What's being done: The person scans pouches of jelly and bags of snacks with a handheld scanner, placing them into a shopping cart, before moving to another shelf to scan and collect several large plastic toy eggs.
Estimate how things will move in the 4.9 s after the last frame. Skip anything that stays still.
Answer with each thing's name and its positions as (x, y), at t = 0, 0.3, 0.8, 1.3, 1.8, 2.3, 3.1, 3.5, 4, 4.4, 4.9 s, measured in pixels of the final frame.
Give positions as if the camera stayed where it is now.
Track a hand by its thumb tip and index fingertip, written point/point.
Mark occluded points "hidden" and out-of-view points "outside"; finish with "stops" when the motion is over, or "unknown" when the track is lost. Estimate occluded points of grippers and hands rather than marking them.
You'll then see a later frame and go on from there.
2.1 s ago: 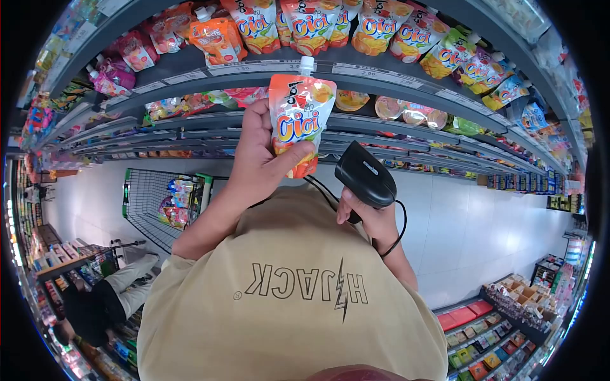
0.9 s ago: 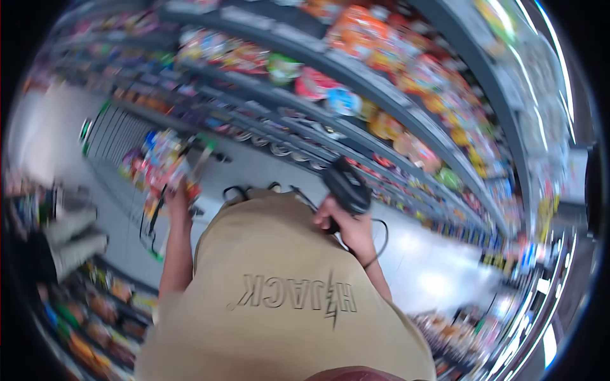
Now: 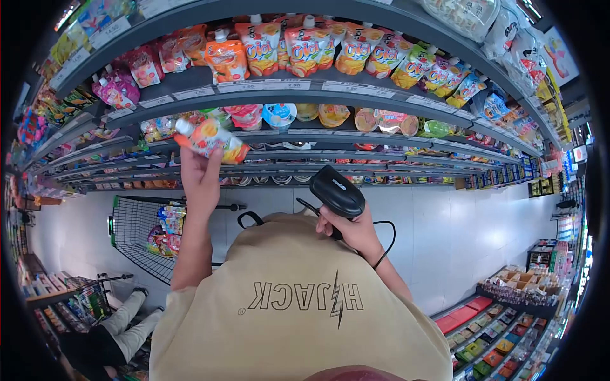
black handheld barcode scanner: (337, 192) (390, 175) (407, 164) (400, 168) (359, 182) (319, 193) (308, 188) (335, 198) (339, 203) (365, 186) (457, 168)
wire shopping cart with green trim: (151, 233) (151, 233) (151, 233) (151, 233) (157, 233) (166, 239) (180, 233) stops
orange Cici jelly pouch: (213, 141) (280, 53) (283, 46) (286, 55) stops
blue Cici jelly pouch: (172, 217) (172, 217) (172, 217) (172, 217) (172, 217) (172, 217) (194, 217) (202, 218) (202, 216) (190, 223) (397, 157)
left hand: (218, 150)/(206, 129) (290, 64)/(275, 45) (295, 53)/(282, 44) (276, 81)/(250, 63) (191, 255)/(181, 260) (203, 263)/(208, 274) (200, 226)/(202, 229) (213, 212)/(212, 214) (210, 219)/(209, 221) (205, 223)/(203, 220) (435, 180)/(441, 157)
right hand: (321, 210)/(319, 207) (376, 190)/(371, 187) (399, 179)/(393, 175) (392, 183)/(386, 178) (345, 198)/(343, 199) (307, 206)/(307, 210) (297, 204)/(300, 205) (319, 215)/(320, 216) (324, 219)/(324, 216) (356, 202)/(354, 199) (451, 184)/(448, 175)

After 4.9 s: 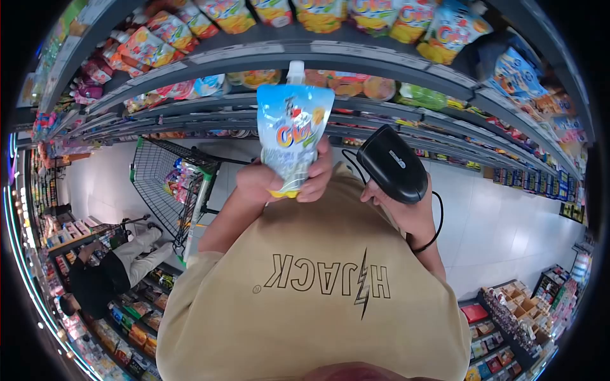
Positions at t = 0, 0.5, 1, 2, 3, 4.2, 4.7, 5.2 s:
black handheld barcode scanner: (393, 166) (448, 189) (442, 194) (430, 189) (433, 189) (417, 203) (406, 211) (407, 209)
blue Cici jelly pouch: (293, 135) (390, 122) (400, 120) (405, 115) (432, 129) (420, 143) (402, 150) (396, 151)
left hand: (272, 189)/(324, 146) (378, 190)/(439, 125) (390, 187)/(442, 124) (397, 174)/(427, 121) (429, 175)/(445, 136) (398, 196)/(432, 150) (378, 209)/(419, 151) (371, 213)/(410, 154)
right hand: (368, 192)/(370, 176) (424, 211)/(425, 196) (421, 217)/(422, 204) (414, 214)/(415, 192) (429, 214)/(428, 194) (417, 226)/(414, 206) (403, 236)/(404, 215) (400, 239)/(400, 216)

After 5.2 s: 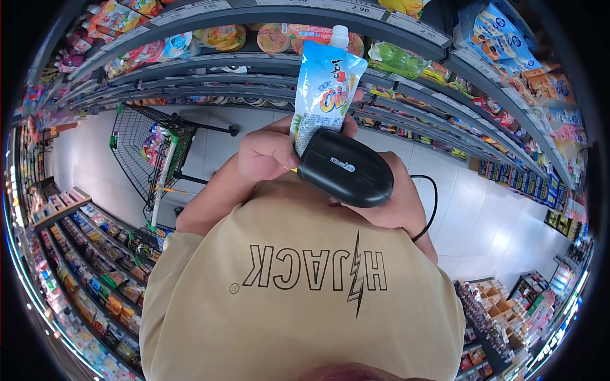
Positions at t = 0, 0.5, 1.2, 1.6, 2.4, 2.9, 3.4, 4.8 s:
black handheld barcode scanner: (345, 168) (359, 160) (386, 158) (388, 151) (371, 140) (393, 139) (384, 126) (133, 141)
wire shopping cart with green trim: (152, 150) (152, 150) (152, 150) (152, 150) (152, 150) (152, 150) (152, 150) (139, 153)
blue Cici jelly pouch: (326, 95) (298, 35) outside outside outside outside outside outside
left hand: (285, 163)/(353, 104) (301, 70)/(306, 13) outside outside outside outside (383, 3)/outside (166, 178)/(165, 186)
right hand: (335, 203)/(336, 176) (349, 198)/(351, 178) (372, 190)/(370, 181) (372, 180)/(371, 173) (359, 174)/(360, 159) (379, 168)/(378, 158) (373, 157)/(371, 145) (128, 161)/(137, 153)

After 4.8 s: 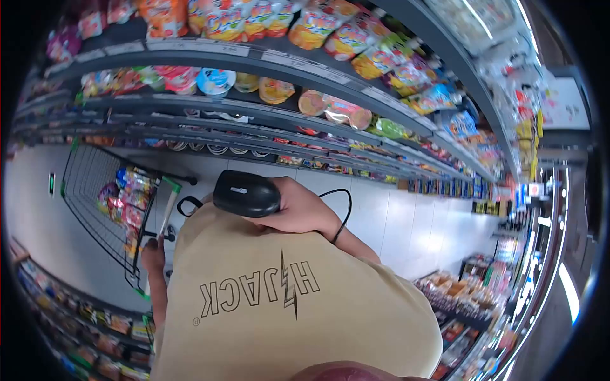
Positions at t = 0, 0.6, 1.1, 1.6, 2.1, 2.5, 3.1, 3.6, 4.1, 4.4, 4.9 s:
black handheld barcode scanner: (247, 194) (242, 200) (246, 201) (249, 205) (249, 223) (275, 225) (308, 198) (357, 183) (387, 180) (397, 183) (399, 182)
wire shopping cart with green trim: (116, 205) (115, 202) (118, 199) (129, 202) stops
purple Cici jelly pouch: hidden hidden hidden (150, 193) (159, 184) (154, 186) (139, 168) (242, 128) (331, 101) (396, 89) (411, 85)
left hand: (160, 236)/(156, 246) (165, 240)/(160, 245) (166, 243)/(161, 247) (137, 217)/(136, 218) (173, 186)/(167, 186) (169, 186)/(165, 192) (165, 176)/(140, 166) (287, 159)/(238, 120) (345, 124)/(331, 88) (402, 105)/(403, 82) (407, 92)/(408, 77)
right hand: (248, 218)/(249, 209) (241, 226)/(241, 213) (246, 227)/(246, 210) (241, 229)/(248, 213) (239, 245)/(246, 229) (263, 243)/(271, 236) (300, 219)/(301, 212) (352, 202)/(351, 198) (383, 198)/(380, 191) (395, 199)/(393, 196) (397, 197)/(393, 193)

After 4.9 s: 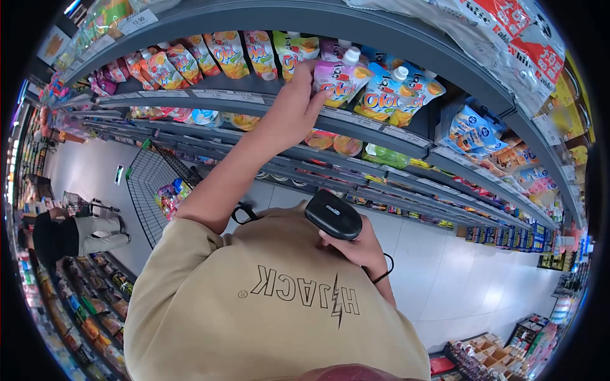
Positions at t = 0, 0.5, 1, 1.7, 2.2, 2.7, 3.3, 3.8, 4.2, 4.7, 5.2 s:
black handheld barcode scanner: (333, 215) (309, 211) (249, 202) (188, 212) (199, 223) (218, 213) (285, 217) (278, 210) (245, 205) (209, 205) (192, 212)
green Cici jelly pouch: hidden hidden (175, 198) (193, 195) (184, 190) (151, 162) (286, 69) (283, 75) stops
left hand: (326, 92)/(319, 73) (255, 111)/(238, 87) (165, 210)/(157, 206) (191, 198)/(181, 194) (192, 201)/(188, 195) (139, 164)/(139, 162) (248, 72)/(250, 61) (246, 110)/(221, 90) (188, 171)/(179, 162) (179, 211)/(167, 219) (185, 211)/(176, 219)
right hand: (322, 234)/(323, 229) (298, 230)/(301, 225) (243, 221)/(246, 211) (186, 229)/(190, 220) (190, 237)/(196, 235) (209, 232)/(213, 227) (272, 235)/(277, 223) (270, 229)/(274, 215) (238, 224)/(242, 213) (205, 222)/(210, 210) (187, 226)/(191, 226)

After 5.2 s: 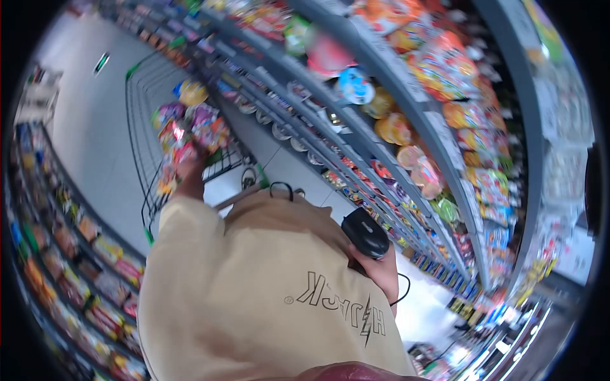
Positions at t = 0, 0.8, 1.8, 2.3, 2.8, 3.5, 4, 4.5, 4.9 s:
black handheld barcode scanner: (366, 234) (396, 234) (402, 241) (389, 238) (376, 226) (357, 207) (344, 203) (343, 211) (350, 218)
pink jelly pouch: (185, 152) (192, 102) outside outside hidden hidden outside stops
magenta jelly pouch: hidden hidden hidden hidden (186, 156) (187, 151) (185, 150) (106, 9) hidden
left hand: (204, 154)/(184, 158) (206, 115)/(195, 107) outside outside unknown
right hand: (351, 247)/(355, 247) (386, 248)/(386, 248) (388, 253)/(387, 251) (375, 249)/(376, 245) unknown

